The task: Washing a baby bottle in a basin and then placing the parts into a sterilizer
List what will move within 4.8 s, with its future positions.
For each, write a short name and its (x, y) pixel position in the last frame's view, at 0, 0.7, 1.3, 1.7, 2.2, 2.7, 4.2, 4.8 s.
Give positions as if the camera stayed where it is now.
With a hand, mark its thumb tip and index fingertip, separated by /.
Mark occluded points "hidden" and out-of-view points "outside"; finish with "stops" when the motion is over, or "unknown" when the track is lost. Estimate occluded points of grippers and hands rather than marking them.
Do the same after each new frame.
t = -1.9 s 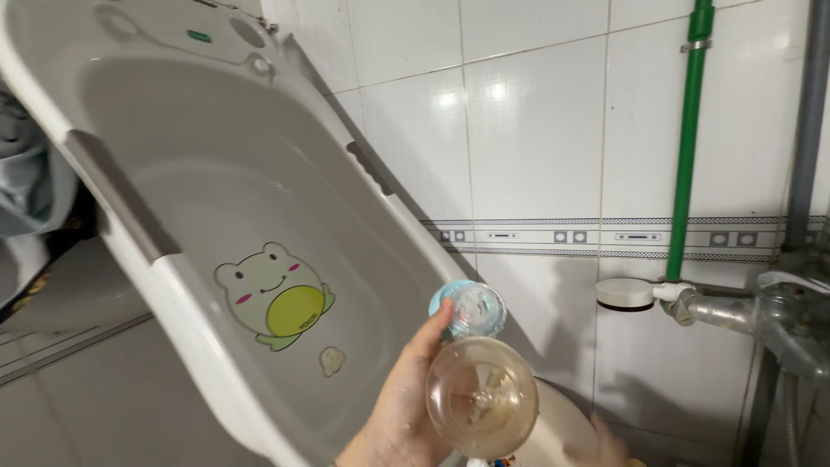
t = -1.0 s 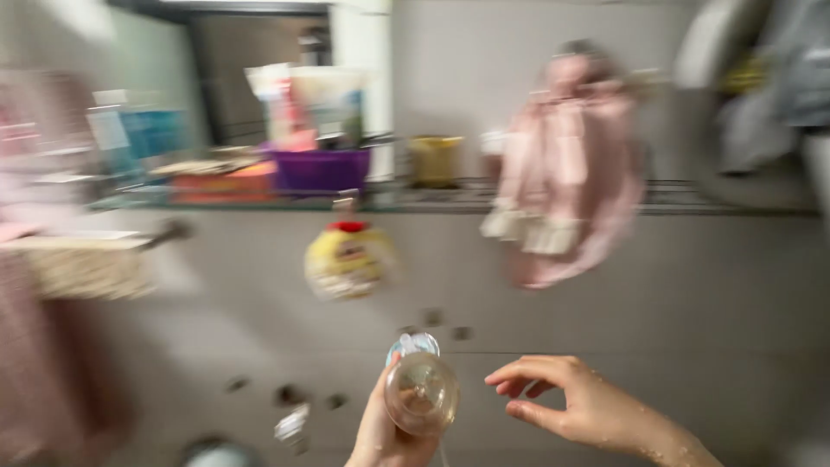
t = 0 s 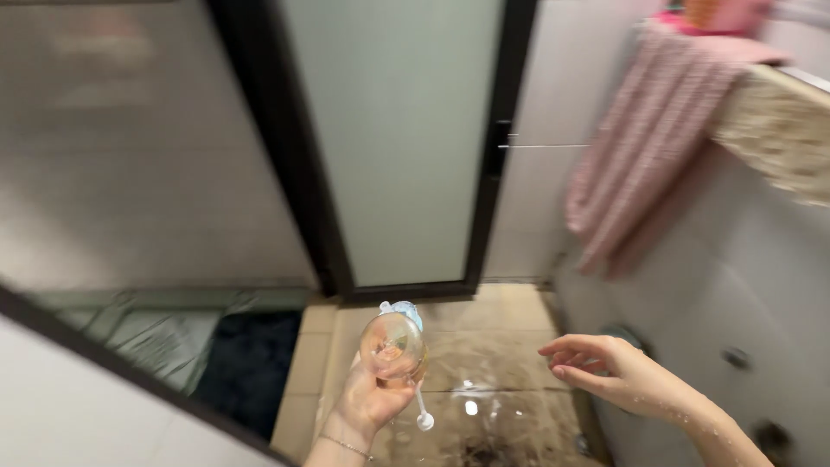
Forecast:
clear amber baby bottle: (392, 346) (313, 303) (255, 295) (232, 279) (152, 258) (94, 288) outside outside
blue bottle collar ring: (405, 315) (323, 270) (256, 260) (219, 250) (142, 228) (85, 256) outside outside
bottle straw with white weighted ball: (423, 414) (355, 345) (306, 317) (287, 296) (210, 273) (162, 290) outside outside
left hand: (392, 335)/(394, 336) (305, 279)/(317, 281) (243, 275)/(258, 277) (215, 263)/(226, 262) (129, 241)/(142, 241) (73, 269)/(88, 266) outside outside
right hand: (554, 370)/(537, 362) (461, 288)/(450, 287) (402, 247)/(391, 254) (340, 218)/(331, 230) (271, 184)/(260, 196) (234, 200)/(226, 211) outside outside

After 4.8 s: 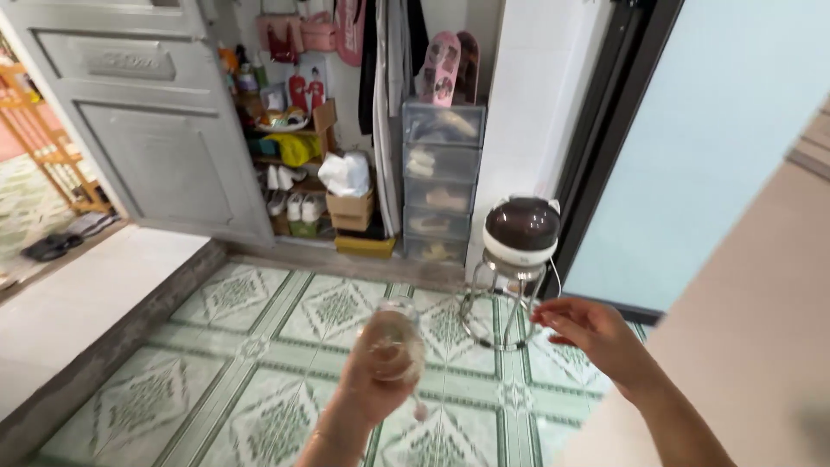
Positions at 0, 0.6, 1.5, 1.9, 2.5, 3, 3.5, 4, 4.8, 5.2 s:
clear amber baby bottle: (390, 348) (467, 280) (478, 300) (462, 303) (466, 311) (497, 308) (483, 317) (491, 340) (475, 365) (474, 372)
blue bottle collar ring: (397, 311) (477, 252) (486, 269) (464, 276) (463, 284) (485, 292) (472, 304) (486, 308) (467, 335) (454, 342)
clear silicone nipple: hidden hidden (496, 212) (482, 216) (483, 220) (500, 230) (489, 243) (500, 244) (488, 264) (494, 283)
bottle straw with white weighted ball: (419, 407) (477, 329) (475, 327) (475, 326) (477, 334) hidden hidden hidden hidden hidden
dark domed sterilizer lid: (523, 223) (523, 223) (523, 223) (521, 256) (517, 232) (522, 183) stops
left hand: (402, 316)/(402, 332) (460, 256)/(480, 268) (475, 267)/(479, 286) (454, 276)/(467, 293) (450, 289)/(461, 291) (477, 289)/(496, 304) (464, 305)/(486, 318) (480, 306)/(496, 325) (466, 332)/(476, 344) (449, 343)/(461, 359)
right hand: (547, 315)/(533, 310) (588, 289)/(578, 287) (562, 352)/(564, 367) (563, 366)/(545, 396) (542, 304)/(540, 312) (516, 304)/(508, 288) (488, 317)/(492, 283) (521, 308)/(513, 310) (478, 339)/(475, 321) (490, 346)/(488, 339)

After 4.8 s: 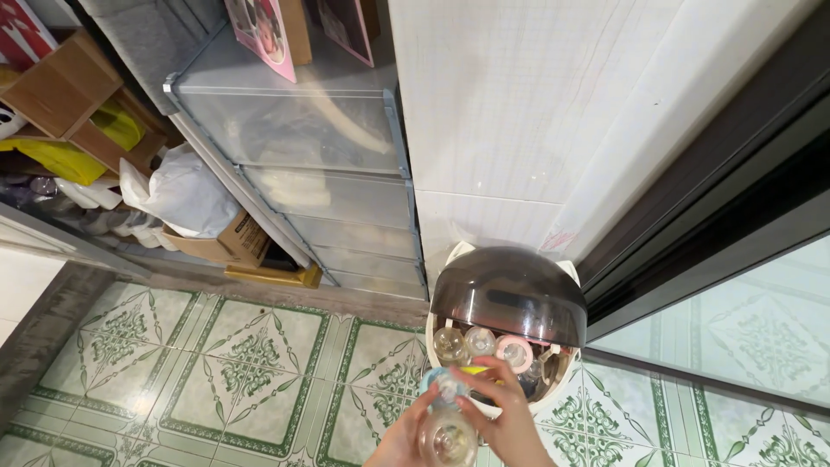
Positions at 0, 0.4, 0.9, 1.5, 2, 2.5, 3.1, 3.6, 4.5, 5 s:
clear amber baby bottle: (447, 437) (450, 430) (430, 453) (454, 462) (471, 453) outside outside outside outside outside
blue bottle collar ring: (441, 385) (425, 382) (402, 403) (442, 400) (577, 385) (572, 374) (570, 385) stops
clear silicone nipple: (449, 387) (467, 375) (464, 350) (456, 361) stops
orange bottle collar ring: (513, 401) (513, 401) (513, 401) (513, 401) (513, 401) (513, 401) (513, 401) (513, 401) (513, 401) (519, 419)
clear silicone nipple: (517, 399) (517, 399) (517, 399) (517, 399) (517, 399) (517, 399) (525, 413) (534, 412) (555, 380) hidden
left hand: (439, 382)/(455, 395) (421, 381)/(435, 409) (399, 402)/(403, 438) (442, 398)/(457, 415) (449, 407)/(459, 416) (428, 422)/(442, 436) (431, 441)/(444, 452) (424, 447)/(439, 458) (426, 446)/(441, 456) (429, 453)/(444, 463)
right hand: (455, 399)/(452, 368) (477, 381)/(476, 369) (468, 351)/(469, 344) (474, 364)/(470, 361) (578, 392)/(593, 388) (576, 371)/(595, 379) (535, 421)/(544, 421) (543, 417)/(545, 417) (564, 374)/(565, 378) (543, 426)/(547, 448)

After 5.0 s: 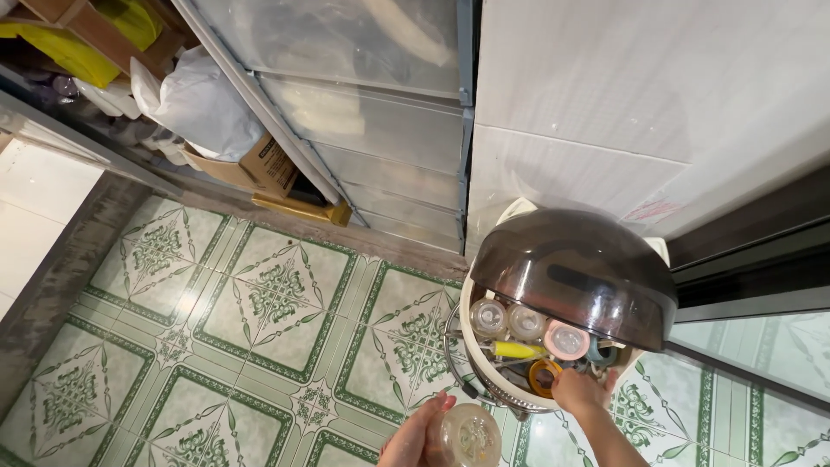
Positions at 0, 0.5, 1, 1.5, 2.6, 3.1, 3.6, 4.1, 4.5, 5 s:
clear amber baby bottle: (469, 437) (480, 440) (474, 429) (487, 433) (481, 412) (475, 426) (479, 430) (484, 431) (479, 431) (486, 441)
orange bottle collar ring: (546, 377) (571, 380) (606, 363) (605, 343) (604, 350) stops
baby bottle with pink base: (567, 339) (567, 339) (567, 339) (567, 339) (567, 339) (553, 335) (577, 345) (542, 372) stops
left hand: (442, 389)/(455, 400) (448, 390)/(455, 398) (452, 386)/(459, 397) (458, 386)/(466, 394) (458, 370)/(482, 384) (452, 382)/(464, 394) (456, 384)/(463, 397) (457, 388)/(467, 396) (452, 388)/(465, 396) (435, 393)/(428, 410)
right hand: (558, 380)/(558, 400) (579, 393)/(584, 391) (610, 369)/(613, 361) (607, 340)/(600, 355) (589, 354)/(577, 358) (533, 350)/(553, 339) (559, 352)/(607, 331) (522, 384)/(551, 355) (557, 361)/(561, 359) (567, 354)/(571, 364)

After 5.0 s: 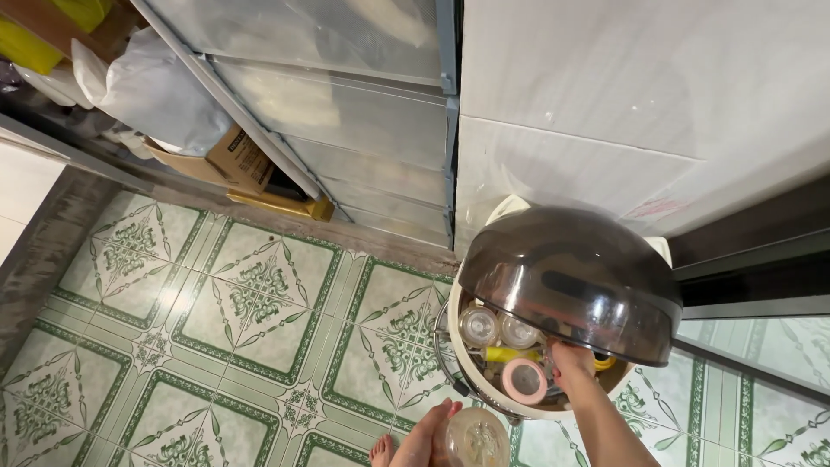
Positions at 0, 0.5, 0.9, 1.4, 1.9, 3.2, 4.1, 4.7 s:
clear amber baby bottle: (476, 440) (478, 447) (477, 394) (455, 350) (454, 336) (455, 378) (499, 397) (558, 335)
bottle straw with white weighted ball: hidden hidden hidden (447, 400) (445, 381) hidden hidden (453, 409)
left hand: (423, 392)/(417, 409) (440, 403)/(415, 432) (456, 358)/(470, 373) (431, 323)/(439, 327) (433, 307)/(440, 312) (433, 345)/(440, 351) (459, 359)/(466, 372) (445, 361)/(442, 373)
right hand: (558, 346)/(561, 355) (555, 336)/(581, 350) (566, 340)/(581, 354) (587, 345)/(594, 357) (587, 327)/(586, 325) (610, 330)/(615, 352) (503, 427)/(515, 360) (539, 345)/(573, 343)

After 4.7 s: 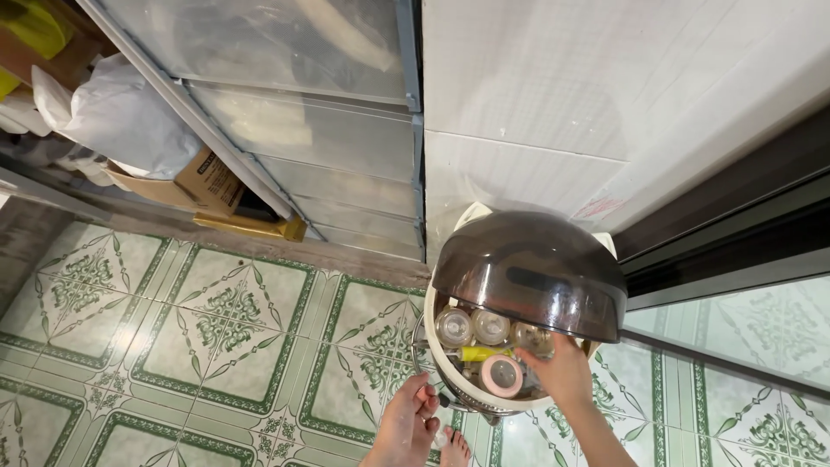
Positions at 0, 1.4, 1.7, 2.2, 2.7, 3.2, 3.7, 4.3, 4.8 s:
baby bottle with pink base: (502, 375) (502, 375) (502, 375) (510, 373) (533, 369) (604, 364) (587, 343) stops
yellow sponge brush: (481, 353) (481, 353) (481, 353) (481, 353) (481, 353) (481, 353) (481, 353) (487, 350) (492, 367)
left hand: (427, 374)/(424, 386) (444, 380)/(439, 406) (442, 389)/(437, 402) (444, 389)/(440, 414) (444, 391)/(438, 418) (448, 391)/(444, 423) (449, 394)/(444, 424) (455, 396)/(449, 426) (449, 410)/(443, 434)
right hand: (515, 350)/(546, 346) (541, 345)/(565, 348) (518, 342)/(552, 349) (502, 386)/(537, 367) (518, 370)/(556, 371) (578, 373)/(634, 347) (565, 351)/(605, 338) (507, 375)/(503, 348) (528, 380)/(515, 375)

